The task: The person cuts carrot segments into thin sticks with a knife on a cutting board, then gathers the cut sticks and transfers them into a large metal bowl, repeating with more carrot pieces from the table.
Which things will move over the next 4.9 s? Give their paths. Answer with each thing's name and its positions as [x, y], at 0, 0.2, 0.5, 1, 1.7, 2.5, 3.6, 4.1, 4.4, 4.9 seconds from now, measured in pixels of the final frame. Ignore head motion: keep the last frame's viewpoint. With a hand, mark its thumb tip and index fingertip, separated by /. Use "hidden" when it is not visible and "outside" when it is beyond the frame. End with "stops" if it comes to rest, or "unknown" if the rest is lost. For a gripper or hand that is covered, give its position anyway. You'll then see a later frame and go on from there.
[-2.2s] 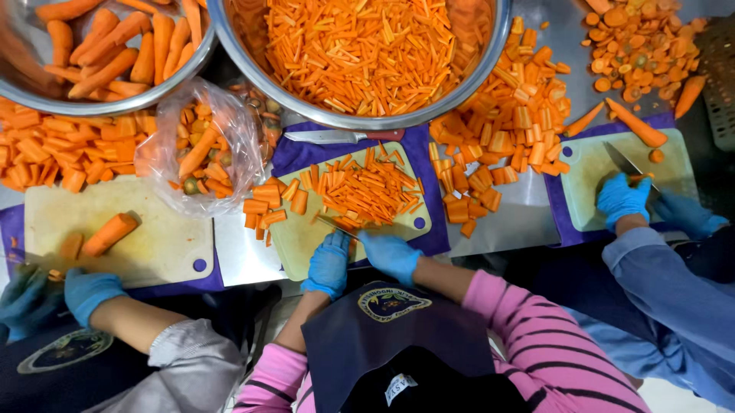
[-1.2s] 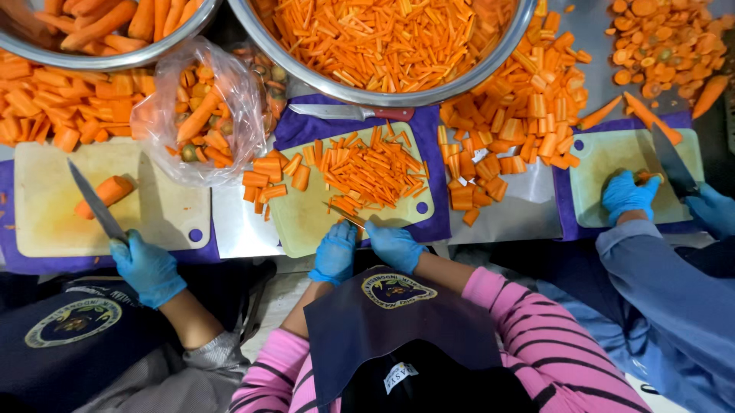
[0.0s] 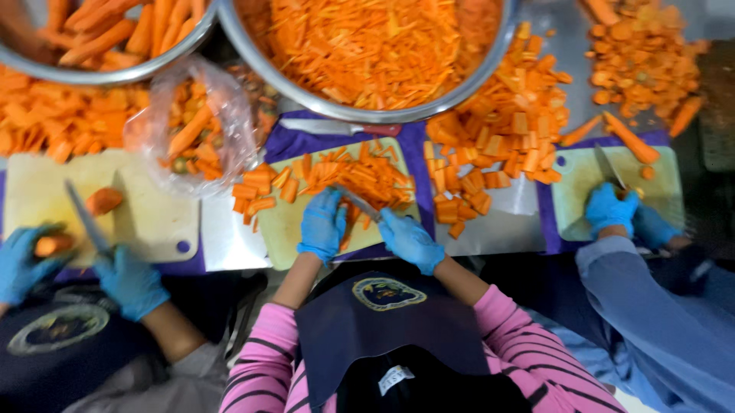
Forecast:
small kitchen knife: [363, 205] [374, 208] [332, 226] [341, 222] [325, 222] [328, 229] [328, 225] [320, 221] stops
left hand: [345, 206]/[340, 191] [337, 216]/[333, 200] [340, 248]/[339, 239] [337, 257]/[335, 242] [337, 255]/[340, 244] [336, 254]/[336, 243] [318, 157]/[311, 147] [318, 187]/[321, 169] [314, 242]/[320, 225] [318, 239]/[320, 228]
right hand: [381, 227]/[384, 225] [387, 237]/[378, 218] [363, 253]/[347, 230] [364, 247]/[344, 221] [349, 247]/[331, 229] [355, 251]/[333, 232] [358, 248]/[332, 232] [340, 244]/[320, 224] [347, 241]/[328, 221] [359, 240]/[329, 222]

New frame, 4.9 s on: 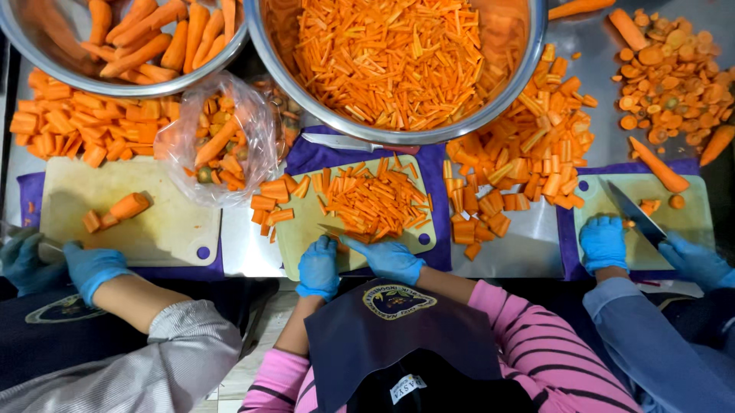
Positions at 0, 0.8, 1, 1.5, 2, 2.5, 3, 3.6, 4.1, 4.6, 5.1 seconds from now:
small kitchen knife: [340, 235] [336, 239] [329, 235] [332, 234] [328, 239] [338, 237] [332, 239] [359, 238] [349, 230] [351, 207] [353, 226]
carrot segment: hidden hidden hidden hidden hidden hidden hidden hidden [262, 211] [334, 240] [319, 252]
left hand: [332, 254]/[335, 243] [331, 255]/[334, 243] [331, 252]/[331, 244] [331, 252]/[329, 244] [333, 250]/[329, 243] [334, 245]/[332, 239] [328, 248]/[327, 239] [288, 226]/[284, 204] [290, 225]/[289, 207] [326, 231]/[327, 229] [316, 249]/[311, 236]
right hand: [373, 257]/[344, 238] [362, 257]/[336, 240] [361, 256]/[337, 237] [361, 255]/[338, 234] [355, 255]/[330, 235] [366, 258]/[344, 237] [357, 262]/[331, 234] [381, 256]/[381, 247] [372, 241]/[373, 237] [367, 221]/[371, 216] [371, 242]/[374, 236]

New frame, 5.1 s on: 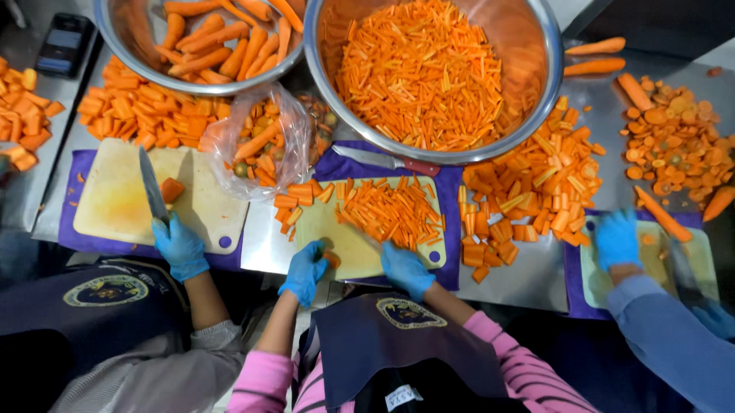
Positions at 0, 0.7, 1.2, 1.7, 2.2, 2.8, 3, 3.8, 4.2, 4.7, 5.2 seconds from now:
small kitchen knife: [366, 237] [369, 238] [362, 243] [359, 245] [358, 245] [351, 241] [355, 246] [373, 230] [370, 236] [363, 242] [356, 242]
carrot segment: [331, 259] [344, 246] [355, 251] [357, 253] [357, 253] [356, 255] [357, 256] hidden hidden hidden hidden
carrot segment: hidden hidden hidden hidden hidden hidden [285, 218] [300, 211] [353, 251] stops
left hand: [328, 255]/[325, 243] [344, 254]/[336, 233] [349, 254]/[349, 245] [350, 253]/[350, 248] [349, 253]/[350, 248] [349, 254]/[351, 249] [350, 254]/[354, 247] [315, 221]/[315, 216] [350, 258]/[352, 245] [354, 251]/[358, 241] [352, 254]/[358, 242]
right hand: [382, 255]/[385, 250] [384, 253]/[388, 251] [379, 263]/[380, 255] [376, 265]/[376, 256] [375, 268]/[375, 259] [370, 262]/[370, 258] [372, 272]/[371, 261] [387, 243]/[392, 241] [385, 252]/[390, 247] [380, 260]/[380, 254] [370, 256]/[372, 252]

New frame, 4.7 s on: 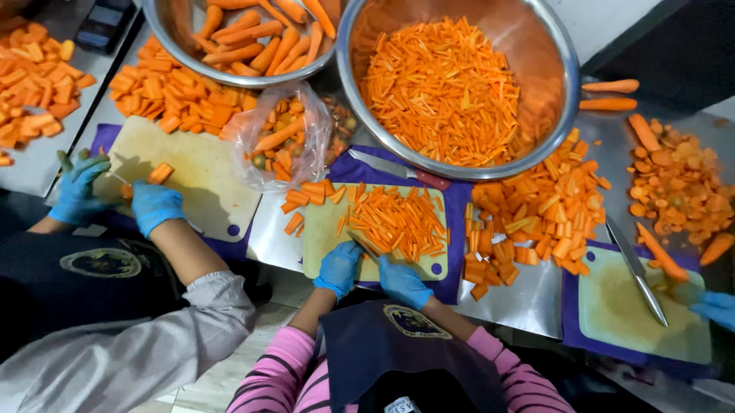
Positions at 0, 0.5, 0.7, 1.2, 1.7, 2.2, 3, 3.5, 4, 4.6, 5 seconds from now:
small kitchen knife: [366, 248] [360, 246] [358, 245] [378, 219] [376, 243] [360, 268] [358, 254] [370, 249] [372, 257] [520, 226] [411, 218]
carrot segment: [294, 223] [294, 223] [294, 223] [294, 223] [294, 223] [297, 219] [359, 262] [362, 260] [368, 261] [357, 252] [363, 252]
left hand: [358, 255]/[362, 247] [355, 258]/[362, 247] [355, 257]/[362, 246] [323, 242]/[298, 215] [332, 243]/[311, 214] [293, 225]/[288, 205] [353, 265]/[356, 254] [357, 272]/[363, 259] [364, 258]/[365, 252] stops
right hand: [382, 268]/[382, 261] [373, 262]/[374, 258] [368, 263]/[369, 255] [389, 246]/[394, 224] [386, 265]/[388, 250] [377, 286]/[377, 275] [372, 277]/[375, 268] [384, 268]/[385, 260] [383, 276]/[382, 269] [505, 246]/[499, 245] [417, 251]/[416, 244]

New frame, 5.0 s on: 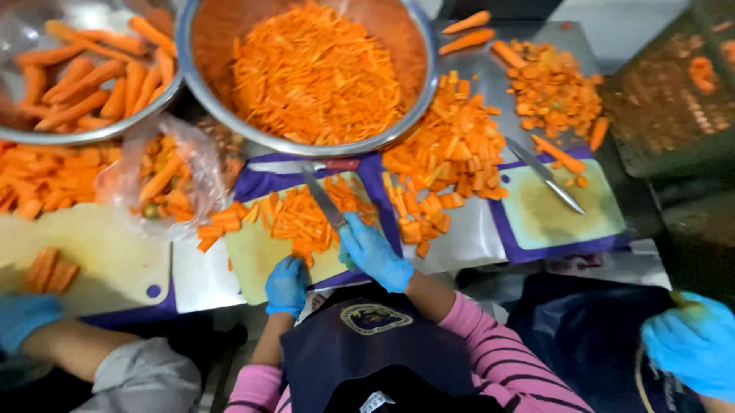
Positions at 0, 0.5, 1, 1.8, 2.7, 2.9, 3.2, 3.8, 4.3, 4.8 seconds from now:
small kitchen knife: [327, 205] [300, 254] [296, 258] [302, 248] [289, 248] [296, 253] [294, 252] [295, 255] [290, 269] [297, 246]
carrot segment: [210, 231] [210, 231] [206, 227] [304, 260] [299, 261] [301, 261] [304, 263] [297, 261] hidden hidden
carrot segment: hidden [204, 246] [204, 246] [204, 246] [204, 246] [204, 246] [204, 246] [204, 246] [208, 247] [279, 257]
left hand: [304, 266]/[301, 259] [308, 267]/[304, 263] [228, 247]/[220, 226] [299, 270]/[296, 257] [300, 265]/[298, 257] [299, 265]/[297, 255] [299, 265]/[296, 255] [298, 263]/[295, 255] [223, 257]/[214, 247] [282, 270]/[281, 252]
right hand: [344, 234]/[342, 228] [330, 271]/[303, 251] [329, 272]/[306, 254] [331, 262]/[309, 245] [321, 266]/[293, 247] [322, 267]/[292, 251] [322, 267]/[296, 248] [324, 274]/[296, 254] [320, 274]/[297, 263] [327, 259]/[306, 245]

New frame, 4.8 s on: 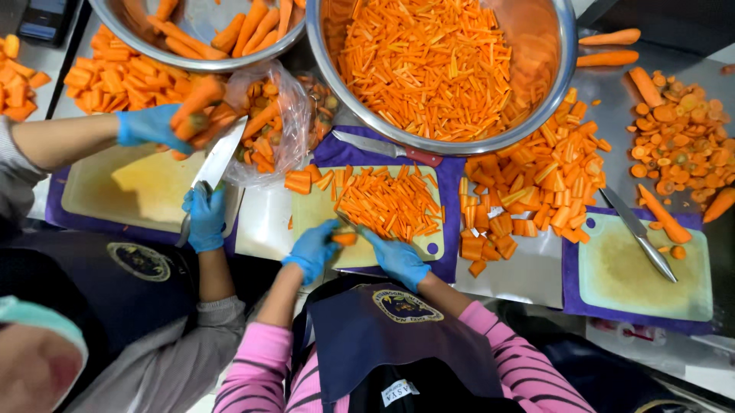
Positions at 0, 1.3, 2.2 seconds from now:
carrot segment: [299, 181] [299, 181] [355, 246]
left hand: [334, 244]/[337, 226] [346, 246]/[350, 237] [346, 259]/[351, 236]

